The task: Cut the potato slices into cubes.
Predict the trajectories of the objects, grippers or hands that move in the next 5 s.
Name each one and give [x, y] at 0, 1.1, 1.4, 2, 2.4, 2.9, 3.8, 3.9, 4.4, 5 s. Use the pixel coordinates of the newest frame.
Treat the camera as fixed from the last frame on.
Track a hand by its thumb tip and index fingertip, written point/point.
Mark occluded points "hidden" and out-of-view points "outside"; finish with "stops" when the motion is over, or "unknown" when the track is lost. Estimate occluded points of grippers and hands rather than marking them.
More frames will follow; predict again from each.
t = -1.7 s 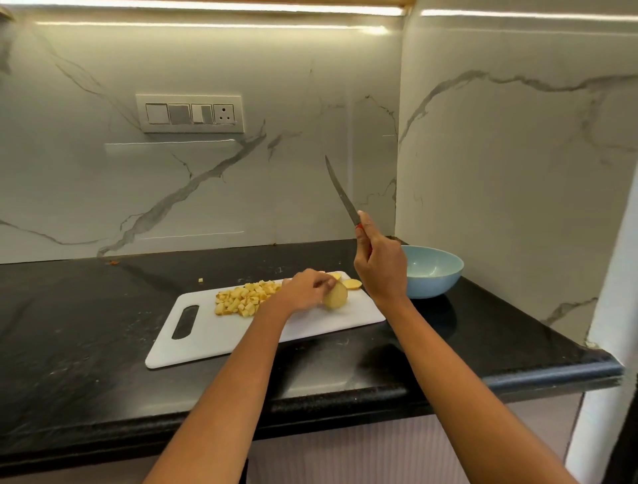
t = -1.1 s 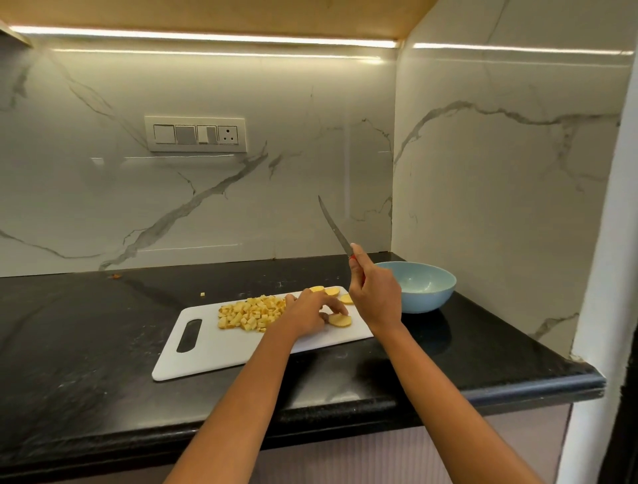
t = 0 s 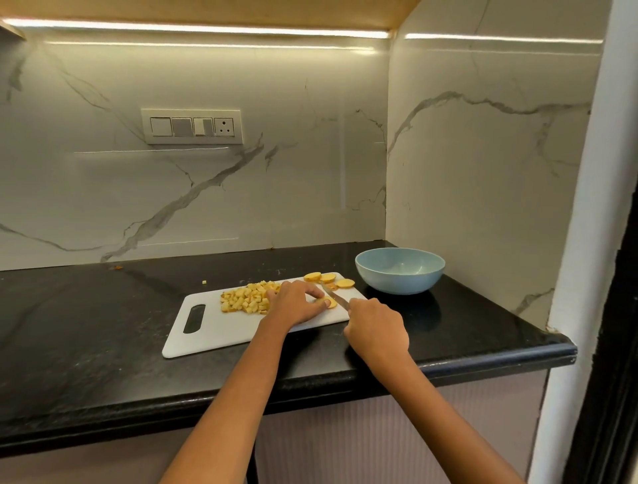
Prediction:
left hand: [329, 296]/[324, 294] [323, 292]/[321, 289] [322, 294]/[319, 295] [321, 294]/[319, 294] [324, 296]/[322, 298] [328, 297]/[322, 297] [319, 295]/[320, 294] [318, 295]/[320, 296] [318, 296]/[319, 297] [324, 297]/[331, 283]
right hand: [345, 315]/[348, 309] [350, 317]/[353, 299] [343, 318]/[341, 304] [339, 316]/[338, 307] [340, 318]/[337, 310] [347, 332]/[343, 322] [341, 323]/[341, 313] [340, 320]/[339, 312] [343, 322]/[342, 314] [361, 318]/[362, 310]

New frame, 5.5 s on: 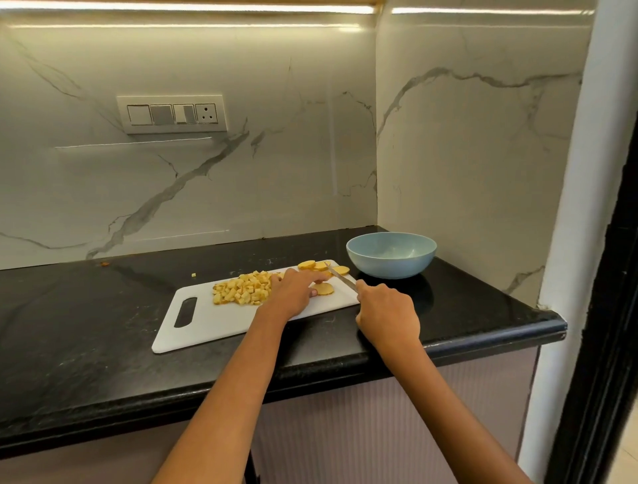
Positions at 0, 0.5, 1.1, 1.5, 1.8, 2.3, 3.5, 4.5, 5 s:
kitchen knife: [350, 284] [342, 293] [335, 290] [331, 289] [333, 290] [325, 294] [323, 293] [325, 291] [317, 297]
left hand: [314, 286]/[328, 271] [317, 283]/[318, 276] [316, 288]/[319, 280] [314, 286]/[312, 279] [313, 286]/[309, 277] [315, 285]/[313, 282] [304, 282]/[305, 283] stops
right hand: [358, 299]/[357, 285] [348, 304]/[350, 296] [339, 305]/[340, 293] [337, 299]/[337, 288] [336, 305]/[338, 288] [329, 307]/[331, 294] [328, 311]/[329, 294] [332, 311]/[331, 298] [323, 315]/[325, 301]

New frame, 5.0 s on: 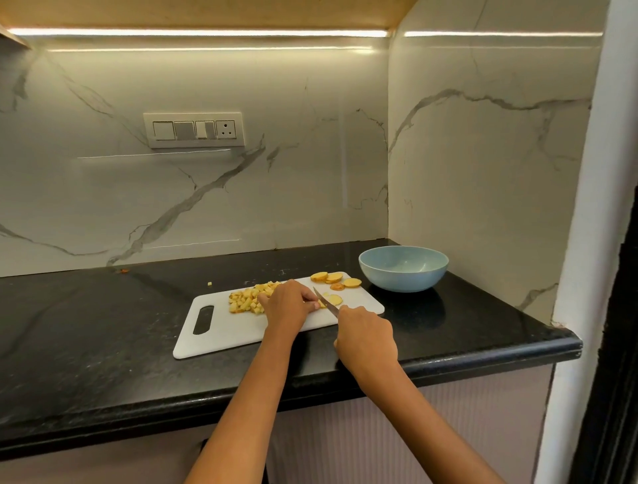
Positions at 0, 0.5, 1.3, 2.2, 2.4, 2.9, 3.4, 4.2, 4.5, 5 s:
kitchen knife: [331, 308] [328, 308] [330, 308] [331, 309] [336, 302] [325, 305] [324, 293] [341, 236] [340, 225] [342, 213]
large round potato slice: [331, 300] [332, 300] [329, 300] [329, 300] [327, 301] [309, 304] [305, 306] hidden hidden hidden
left hand: [316, 297]/[315, 295] [317, 298]/[315, 298] [309, 296]/[310, 296] [311, 296]/[313, 299] [306, 291]/[312, 294] [284, 286]/[292, 284] [296, 286]/[298, 281] [337, 289]/[332, 289] [310, 281]/[314, 285] [328, 270]/[318, 266]
right hand: [336, 327]/[338, 312] [334, 324]/[334, 317] [339, 322]/[338, 311] [339, 322]/[340, 312] [340, 321]/[342, 308] [335, 318]/[338, 310] [331, 302]/[332, 298] [349, 251]/[349, 239] [347, 240]/[349, 226] [349, 233]/[354, 219]

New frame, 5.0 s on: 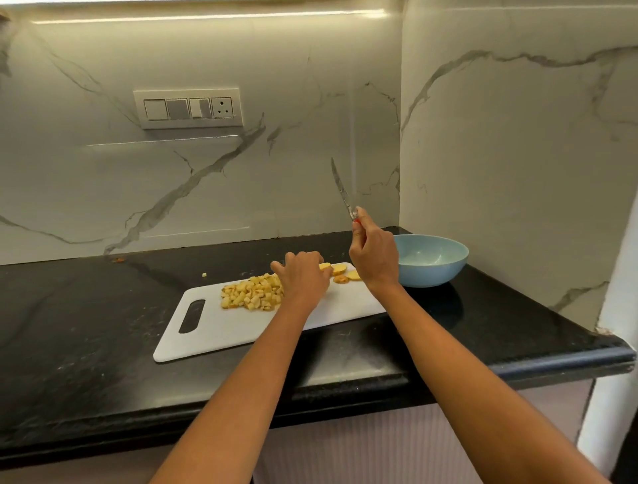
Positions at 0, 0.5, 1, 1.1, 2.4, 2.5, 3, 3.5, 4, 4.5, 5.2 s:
kitchen knife: [345, 198] [345, 199] [347, 204] [348, 204] [342, 290] [345, 295] [345, 299] [341, 298] [351, 292] [341, 300] [337, 303]
small brown-skinned potato slice: [341, 279] [342, 279] [337, 291] [336, 291] [335, 299] [335, 299] [333, 298] [334, 300] [335, 302] [332, 299] [337, 301]
left hand: [329, 262]/[320, 257] [347, 271]/[338, 268] [346, 288]/[341, 281] [345, 287]/[340, 282] [333, 300]/[333, 293] [332, 299]/[333, 293] [332, 294]/[331, 292] stops
right hand: [354, 220]/[360, 204] [353, 222]/[360, 204] [353, 224]/[358, 207] [354, 225]/[360, 207] [353, 304]/[351, 299] [352, 310]/[352, 301] [349, 317]/[351, 303] [348, 310]/[347, 304] [357, 315]/[358, 301] [346, 322]/[346, 303] [345, 319]/[345, 310]

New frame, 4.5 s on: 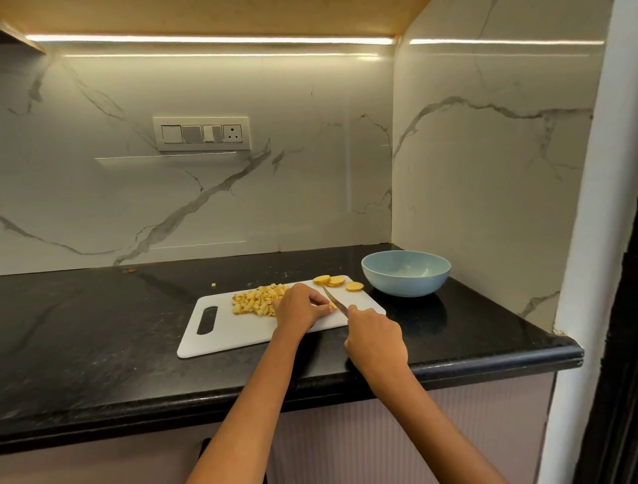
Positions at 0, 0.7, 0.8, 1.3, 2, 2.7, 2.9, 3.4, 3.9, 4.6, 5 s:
kitchen knife: [341, 306] [338, 308] [337, 306] [351, 291] [350, 289] [363, 300] [365, 307] [361, 305] [352, 300] [347, 305] [346, 301]
small brown-skinned potato slice: [333, 305] [337, 307] [337, 307] [332, 304] [341, 307] [337, 307] [339, 308] [346, 311] [341, 308] stops
left hand: [331, 302]/[328, 300] [330, 301]/[328, 302] [329, 301]/[329, 301] [322, 295]/[324, 293] [341, 309]/[353, 299] [330, 307]/[333, 292] [330, 307]/[336, 297] [340, 309]/[348, 301] [341, 307]/[340, 299] [329, 303]/[331, 297] [330, 306]/[328, 295]
right hand: [346, 325]/[346, 309] [345, 322]/[344, 315] [345, 321]/[344, 313] [358, 304]/[358, 297] [359, 304]/[359, 300] [365, 321]/[368, 309] [367, 324]/[368, 313] [364, 324]/[368, 313] [356, 318]/[359, 306] [351, 318]/[350, 306] [349, 319]/[353, 306]

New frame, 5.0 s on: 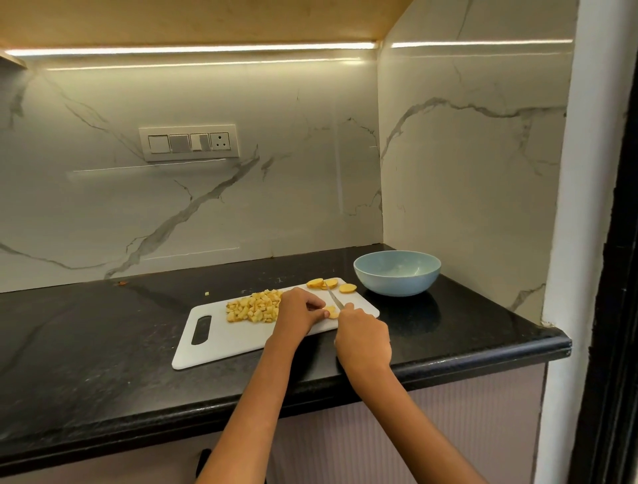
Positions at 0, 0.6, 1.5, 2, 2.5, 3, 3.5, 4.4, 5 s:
kitchen knife: [339, 303] [341, 306] [334, 312] [333, 313] [332, 316] [343, 306] [337, 311] [342, 278] [342, 278]
left hand: [324, 309]/[321, 299] [324, 308]/[323, 301] [322, 306]/[321, 299] [322, 308]/[321, 302] [324, 307]/[320, 301] [314, 302]/[317, 297] [312, 299]/[313, 291] [317, 298]/[319, 297] [322, 299]/[325, 300]
right hand: [343, 322]/[346, 308] [344, 327]/[348, 310] [339, 333]/[343, 315] [339, 332]/[340, 322] [337, 336]/[335, 330] [345, 331]/[349, 314] [342, 330]/[343, 312] [350, 288]/[349, 288] [351, 286]/[350, 288]

